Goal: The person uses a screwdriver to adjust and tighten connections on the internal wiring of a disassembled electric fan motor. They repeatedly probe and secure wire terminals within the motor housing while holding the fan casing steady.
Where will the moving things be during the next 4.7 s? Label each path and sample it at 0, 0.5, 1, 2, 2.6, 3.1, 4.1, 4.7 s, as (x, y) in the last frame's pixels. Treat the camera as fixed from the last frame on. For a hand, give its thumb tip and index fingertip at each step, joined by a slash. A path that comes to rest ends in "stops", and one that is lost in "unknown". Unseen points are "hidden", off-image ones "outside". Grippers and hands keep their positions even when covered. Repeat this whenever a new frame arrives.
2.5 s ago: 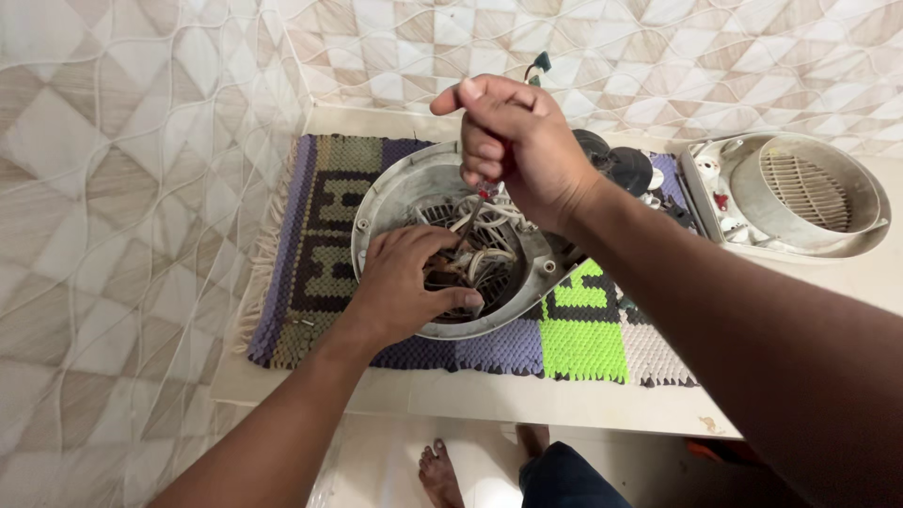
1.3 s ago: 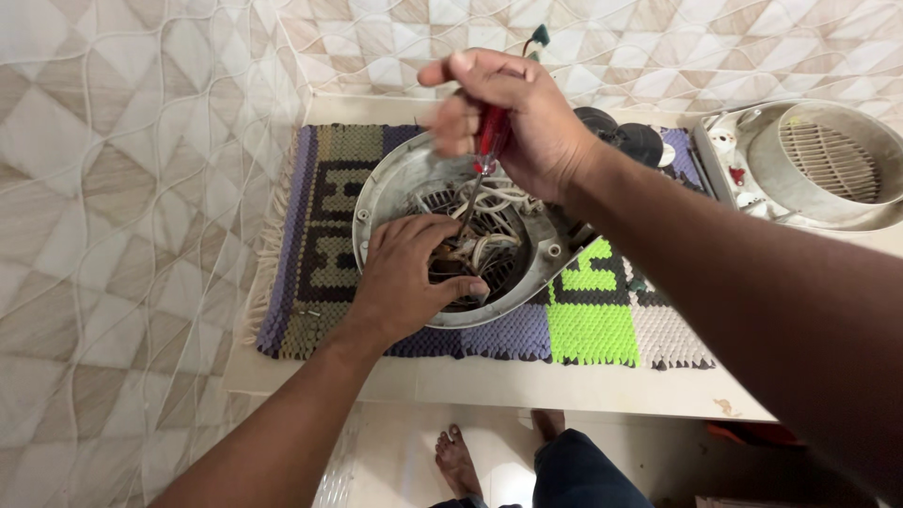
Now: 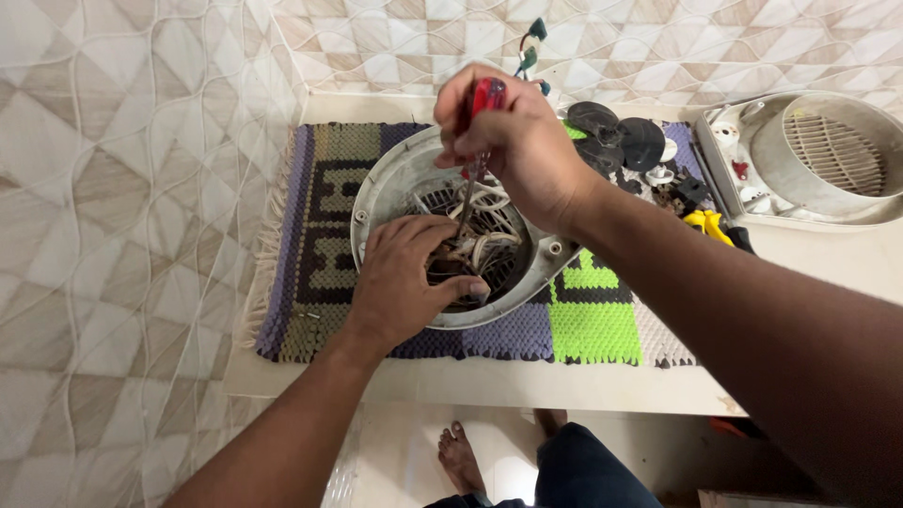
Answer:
red-handled screwdriver: (476, 164) (476, 163) (506, 197) (550, 219) (556, 164) (525, 152) (597, 126) (524, 171)
round white fan housing with wires: (456, 229) (456, 229) (456, 229) (456, 229) (456, 229) (456, 229) (481, 228) (466, 220)
copper-coil motor on wire frame: (451, 255) (454, 254) (455, 252) (455, 253) (459, 244) (459, 240) (449, 209) (455, 208)
left hand: (486, 292)/(452, 226) (488, 289)/(452, 225) (486, 289)/(454, 226) (494, 288)/(457, 228) (496, 288)/(436, 186) (507, 294)/(447, 197) (398, 150)/(411, 157) (358, 225)/(405, 184)
right hand: (462, 141)/(449, 118) (474, 128)/(470, 107) (495, 204)/(524, 180) (552, 228)/(566, 231) (546, 185)/(556, 166) (523, 175)/(528, 174) (566, 118)/(549, 134) (502, 185)/(507, 207)

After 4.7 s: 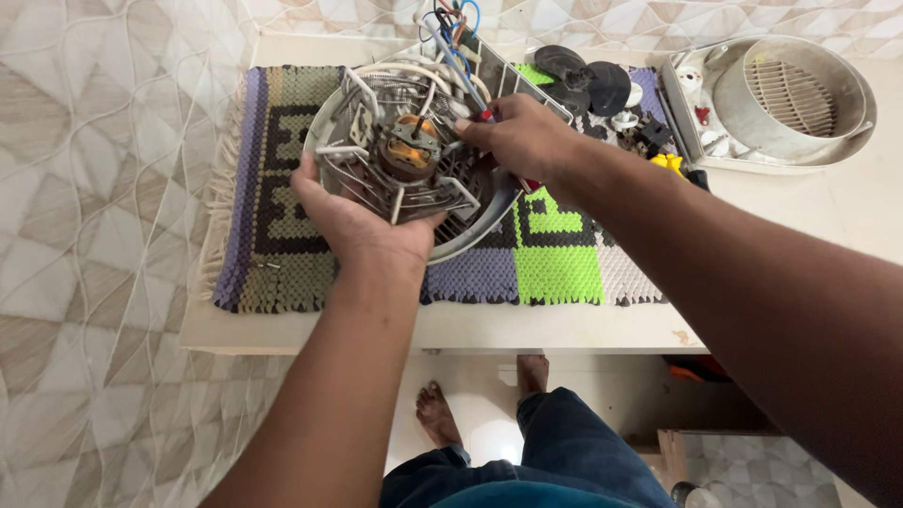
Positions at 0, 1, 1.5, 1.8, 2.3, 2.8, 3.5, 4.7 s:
red-handled screwdriver: (480, 109) (462, 127) (460, 139) (465, 128) stops
round white fan housing with wires: (420, 158) (398, 157) stops
copper-coil motor on wire frame: (409, 147) (412, 170) (413, 175) (414, 167) (411, 165) stops
left hand: (304, 160)/(356, 122) (329, 130)/(368, 135) (329, 136)/(357, 146) (326, 142)/(343, 152) (335, 144)/(362, 159) (332, 146)/(342, 172) (347, 156)/(349, 182) (355, 199)/(355, 170)
right hand: (457, 123)/(465, 149) (442, 157)/(464, 136) (457, 177)/(481, 160) (454, 169)/(476, 151) (449, 163)/(468, 143) (447, 158)/(474, 146) (445, 156)/(466, 136) (445, 155)/(464, 136)

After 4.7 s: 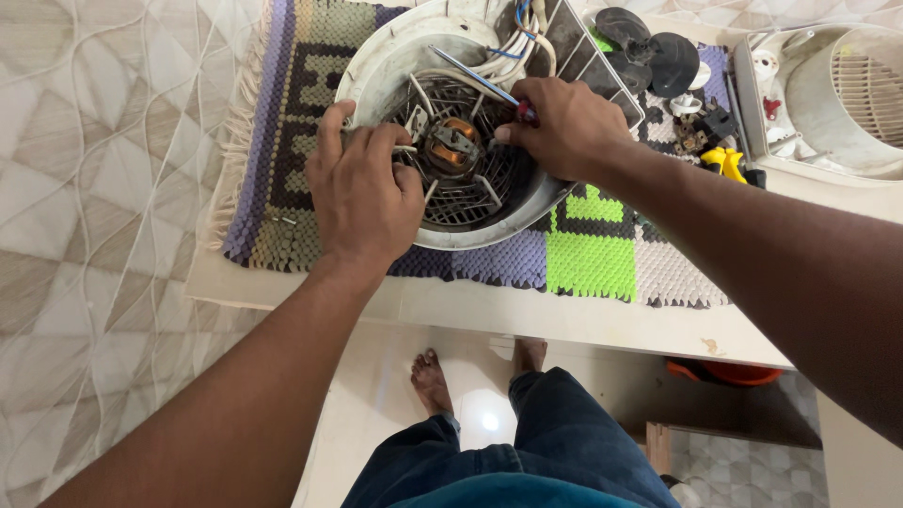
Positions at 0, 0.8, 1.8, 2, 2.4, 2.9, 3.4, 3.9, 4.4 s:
red-handled screwdriver: (516, 104) (518, 102) (547, 72) (620, 52) (786, 139) (767, 160) (655, 99) (624, 81) (541, 133)
left hand: (397, 170)/(401, 138) (399, 166)/(401, 139) (393, 160)/(402, 131) (431, 157)/(441, 123) (649, 211)/(678, 167) (624, 226)/(609, 209) (379, 270)/(375, 272) (296, 221)/(278, 234) (296, 217)/(286, 222)
right hand: (498, 134)/(520, 115) (491, 135)/(522, 120) (506, 68)/(540, 83) (588, 38)/(595, 68) (766, 137)/(734, 168) (751, 163)/(729, 190) (641, 104)/(623, 132) (603, 82)/(598, 113) (531, 156)/(531, 148)

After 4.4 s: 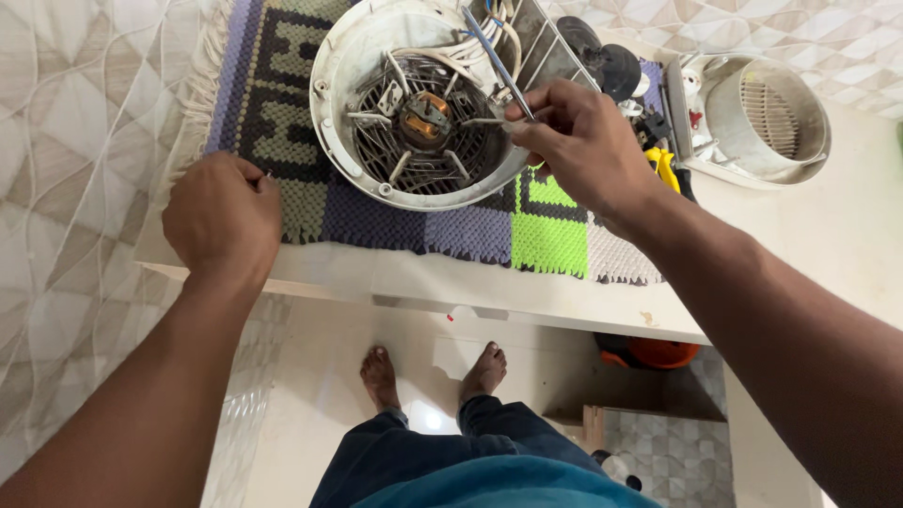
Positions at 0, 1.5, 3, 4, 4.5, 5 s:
red-handled screwdriver: (523, 107) (473, 103) (527, 91) (464, 118) (440, 71) (433, 83)
small metal screw: (267, 175) (328, 106) (415, 114) (435, 148) hidden hidden
left hand: (265, 181)/(254, 185) (321, 112)/(329, 99) (406, 113)/(395, 115) (436, 159)/(436, 169) (428, 165)/(437, 167) (410, 146)/(436, 156)
right hand: (514, 127)/(513, 122) (479, 122)/(465, 96) (537, 109)/(495, 91) (492, 106)/(484, 103) (470, 83)/(459, 101) (451, 106)/(437, 107)

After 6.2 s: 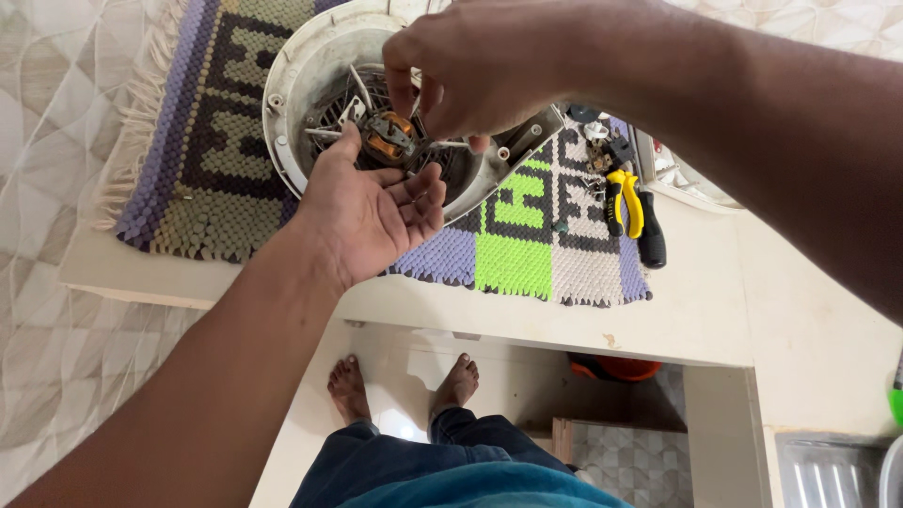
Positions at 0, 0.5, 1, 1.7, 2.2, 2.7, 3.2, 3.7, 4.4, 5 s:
red-handled screwdriver: (416, 104) (436, 125) (434, 110) (450, 87) (473, 89) (468, 98) (469, 102) (463, 77) (478, 98) (468, 91)
left hand: (342, 122)/(425, 167) (398, 141)/(401, 123) (442, 140)/(432, 111) (438, 131)/(435, 127) (492, 128)/(459, 77) (481, 109)/(469, 78) (490, 128)/(463, 32) (474, 103)/(456, 58) (463, 110)/(510, 51) (471, 126)/(469, 63)
right hand: (439, 133)/(415, 101) (435, 97)/(408, 55) (411, 79)/(420, 68) (445, 73)/(446, 51) (428, 106)/(491, 97) (496, 70)/(496, 44) (475, 93)/(475, 72) (438, 98)/(496, 102) (477, 88)/(459, 36) (444, 98)/(480, 103)

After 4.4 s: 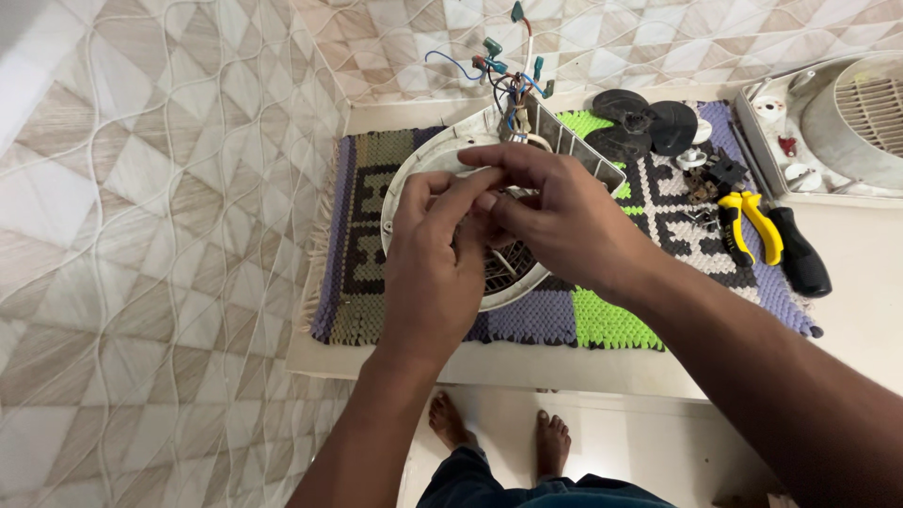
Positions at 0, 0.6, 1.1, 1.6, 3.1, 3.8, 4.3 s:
left hand: (475, 218)/(494, 167) (487, 226)/(464, 188) (460, 213)/(475, 174) (466, 183)/(452, 179) (494, 176)/(463, 187) (502, 191)/(495, 181) (474, 210)/(509, 201)
right hand: (479, 201)/(461, 164) (463, 211)/(496, 202) (476, 191)/(444, 176) (470, 208)/(461, 183) (492, 208)/(480, 185) (485, 220)/(476, 173) (483, 228)/(479, 150)

